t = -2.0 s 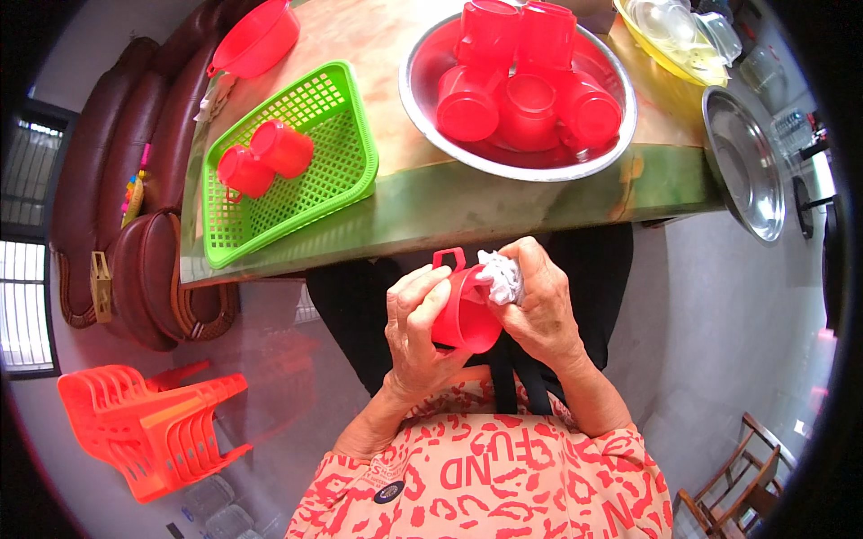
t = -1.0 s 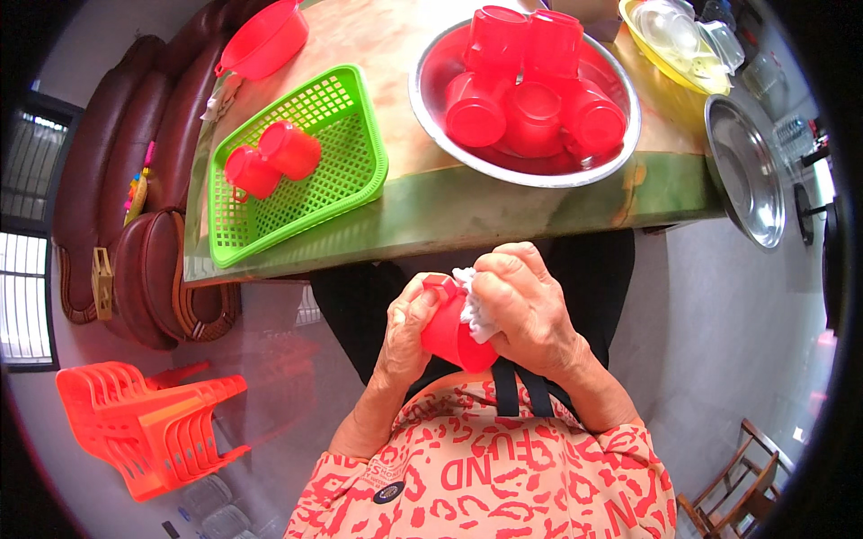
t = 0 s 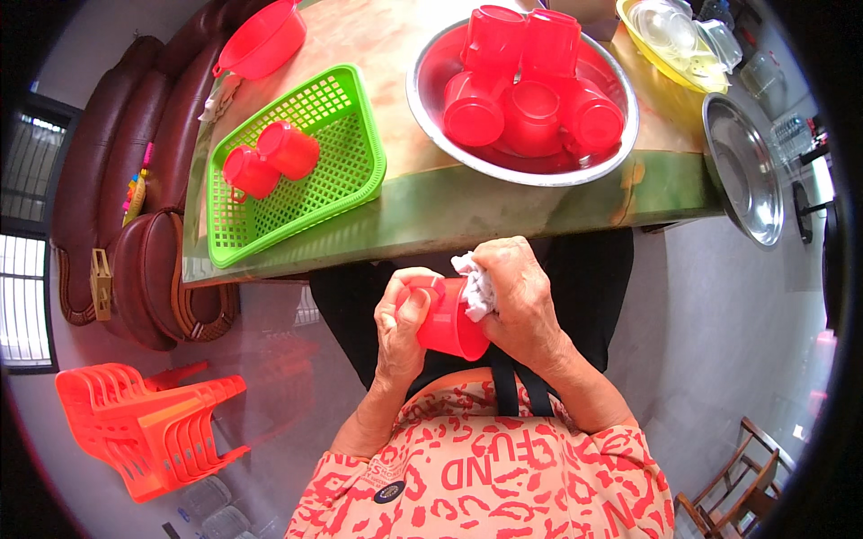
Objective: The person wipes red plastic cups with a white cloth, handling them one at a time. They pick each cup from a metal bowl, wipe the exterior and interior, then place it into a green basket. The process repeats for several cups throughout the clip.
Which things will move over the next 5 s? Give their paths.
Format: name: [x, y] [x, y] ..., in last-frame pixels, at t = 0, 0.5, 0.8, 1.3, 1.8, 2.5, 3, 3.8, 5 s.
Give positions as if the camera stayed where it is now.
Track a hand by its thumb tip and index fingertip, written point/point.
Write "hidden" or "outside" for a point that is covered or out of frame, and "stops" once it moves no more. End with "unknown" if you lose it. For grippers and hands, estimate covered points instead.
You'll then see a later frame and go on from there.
white cloth: [475, 284] [499, 288] [475, 302] [496, 289] [482, 282] [468, 331] [491, 318] [465, 335] [477, 368]
left hand: [420, 290]/[432, 278] [402, 334]/[438, 260] [411, 279]/[454, 273] [427, 297]/[437, 274] [426, 295]/[433, 273] [403, 281]/[425, 269] [399, 279]/[428, 270] [418, 288]/[437, 277] [405, 288]/[433, 276]
right hand: [473, 293]/[475, 264] [490, 297]/[496, 268] [477, 299]/[476, 281] [479, 307]/[492, 278] [477, 288]/[490, 262] [471, 329]/[468, 293] [491, 338]/[498, 291] [460, 335]/[462, 314] [479, 389]/[466, 366]

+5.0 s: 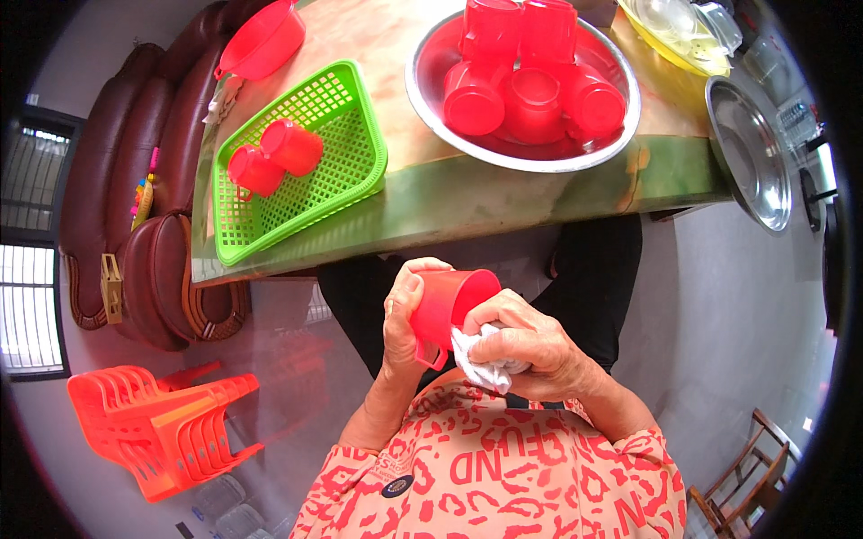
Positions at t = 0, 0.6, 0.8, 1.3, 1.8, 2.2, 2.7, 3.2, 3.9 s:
red plastic cup with handle: [450, 307] [446, 305] [444, 322] [458, 316] [457, 302] [450, 294] [423, 284] [445, 302] [442, 276]
white cloth: [483, 358] [475, 341] [483, 319] [504, 279] [514, 252] [493, 258] [494, 317] [475, 339] [520, 291]
left hand: [410, 279]/[438, 266] [416, 289]/[435, 268] [428, 300]/[441, 274] [411, 284]/[446, 272] [394, 273]/[439, 257] [372, 280]/[424, 250] [355, 269]/[401, 242] [404, 284]/[427, 262] [420, 300]/[415, 241]
right hand: [486, 380]/[472, 356] [477, 366]/[466, 346] [489, 334]/[477, 307] [502, 302]/[497, 266] [521, 269]/[513, 231] [498, 278]/[484, 251] [489, 349]/[487, 308] [472, 361]/[457, 321] [492, 299]/[501, 272]

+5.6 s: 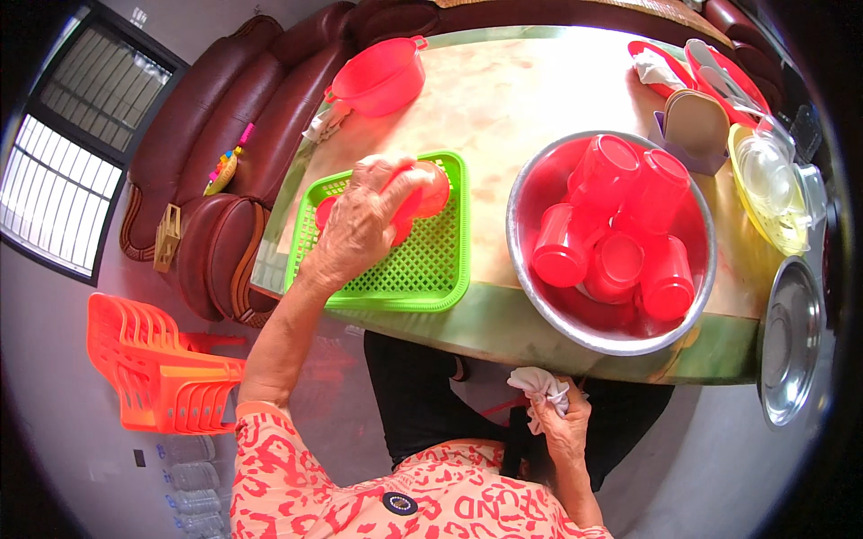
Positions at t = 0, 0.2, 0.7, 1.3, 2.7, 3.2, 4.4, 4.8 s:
red plastic cup with handle: [421, 190] [424, 199] [426, 211] stops
white cloth: [541, 392] [539, 391] [536, 391] [522, 386] [586, 411] [565, 401] [523, 446] [536, 427]
red plastic cup with handle: [603, 174] [603, 174] [603, 174] [603, 174] [515, 378] [520, 416] [514, 422] [512, 425]
left hand: [397, 216]/[426, 177] [399, 235]/[429, 226] [410, 249]/[405, 185] [447, 239]/[437, 181] [517, 397]/[514, 323] [527, 454]/[523, 367] [526, 445]/[528, 397] [525, 443]/[531, 398]
right hand: [532, 395]/[537, 383] [532, 393]/[541, 381] [526, 392]/[536, 381] [514, 394]/[520, 383] [566, 418]/[596, 402] [551, 416]/[554, 392] [521, 458]/[526, 442] [532, 444]/[539, 426]

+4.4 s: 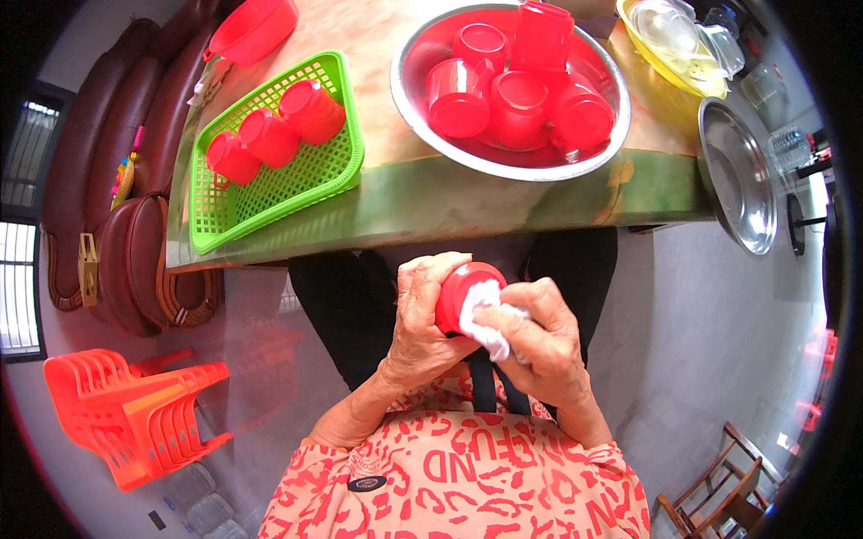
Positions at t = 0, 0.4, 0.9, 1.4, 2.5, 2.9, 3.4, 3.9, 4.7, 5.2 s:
white cloth: [485, 317] [491, 290] [469, 303] [468, 323] [496, 308] [480, 308] [473, 280] [484, 322] [460, 315] [469, 289]
red plastic cup with handle: [465, 296] [464, 301] [474, 293] [477, 281] [454, 285] [450, 289] [459, 308] [449, 281] [442, 282] [431, 285]
left hand: [490, 323]/[469, 259] [487, 322]/[473, 259] [483, 308]/[475, 256] [481, 308]/[465, 246] [481, 315]/[454, 245] [475, 312]/[451, 250] [483, 328]/[472, 265] [484, 322]/[457, 247] [447, 326]/[456, 251] [429, 301]/[429, 245]
right hand: [489, 334]/[486, 307] [495, 314]/[493, 284] [470, 325]/[465, 295] [473, 339]/[464, 323] [486, 318]/[490, 294] [483, 321]/[480, 298] [477, 294]/[477, 268] [481, 329]/[484, 299] [464, 342]/[460, 302] [475, 316]/[471, 280]

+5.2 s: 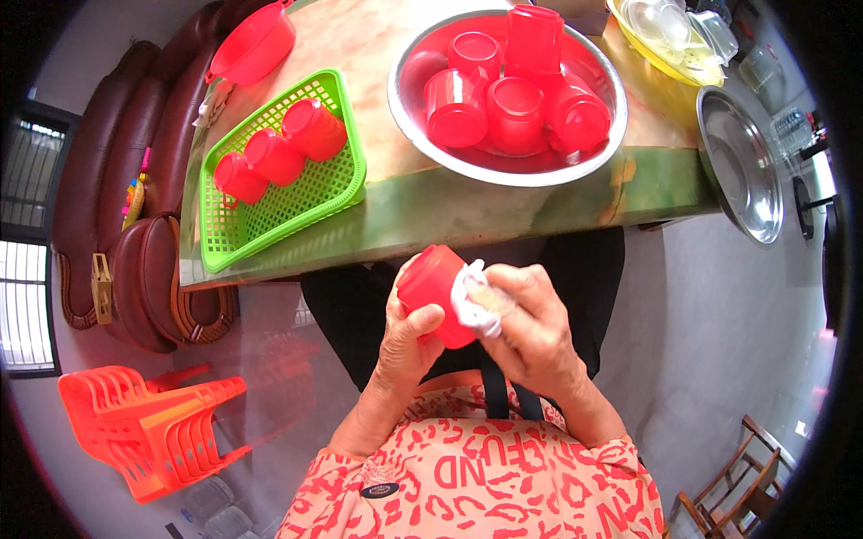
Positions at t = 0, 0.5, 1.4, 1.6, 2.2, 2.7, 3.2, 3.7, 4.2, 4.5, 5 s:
white cloth: [475, 298] [499, 280] [468, 289] [452, 316] [480, 296] [445, 315] [475, 292] [486, 297] [454, 325] [477, 291] [462, 324]
red plastic cup with handle: [438, 295] [441, 298] [447, 311] [443, 302] [457, 322] [424, 302] [432, 314] [429, 315] [422, 309] [436, 312] [432, 304]
left hand: [436, 311]/[435, 256] [427, 316]/[423, 259] [454, 336]/[443, 257] [453, 330]/[444, 256] [482, 355]/[456, 266] [439, 329]/[421, 259] [443, 339]/[408, 260] [430, 344]/[405, 260] [445, 343]/[416, 259] [446, 343]/[422, 256] [474, 355]/[423, 257]
right hand: [483, 324]/[476, 289] [492, 306]/[487, 279] [480, 316]/[468, 278] [473, 335]/[458, 300] [482, 313]/[471, 289] [464, 343]/[447, 304] [475, 325]/[475, 294] [487, 321]/[476, 295] [469, 360]/[456, 313] [476, 318]/[464, 283] [474, 346]/[460, 309]

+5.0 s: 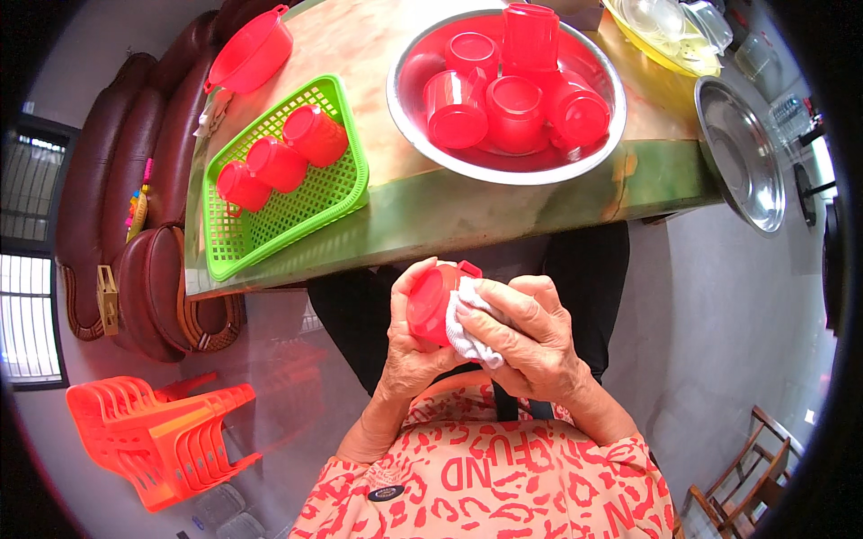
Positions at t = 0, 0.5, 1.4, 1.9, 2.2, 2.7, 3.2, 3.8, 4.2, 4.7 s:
white cloth: [469, 323] [485, 294] [491, 318] [471, 280] [485, 295] [474, 297] [495, 307] [501, 305] [502, 288] [516, 297]
red plastic cup with handle: [438, 305] [458, 321] [437, 321] [439, 323] [433, 311] [431, 298] [435, 317] [448, 317] [452, 319] [456, 324]
left hand: [482, 354]/[428, 258] [492, 365]/[441, 271] [441, 354]/[422, 268] [437, 353]/[420, 264] [426, 332]/[412, 256] [422, 310]/[424, 259] [416, 340]/[421, 265] [437, 339]/[440, 259] [484, 353]/[438, 278] [494, 353]/[447, 287]
right hand: [482, 345]/[466, 308] [487, 316]/[475, 275] [493, 345]/[489, 309] [477, 300]/[468, 263] [485, 330]/[482, 299] [482, 320]/[485, 289] [492, 327]/[499, 305] [512, 295]/[506, 274] [494, 297]/[486, 282] [510, 290]/[498, 279]

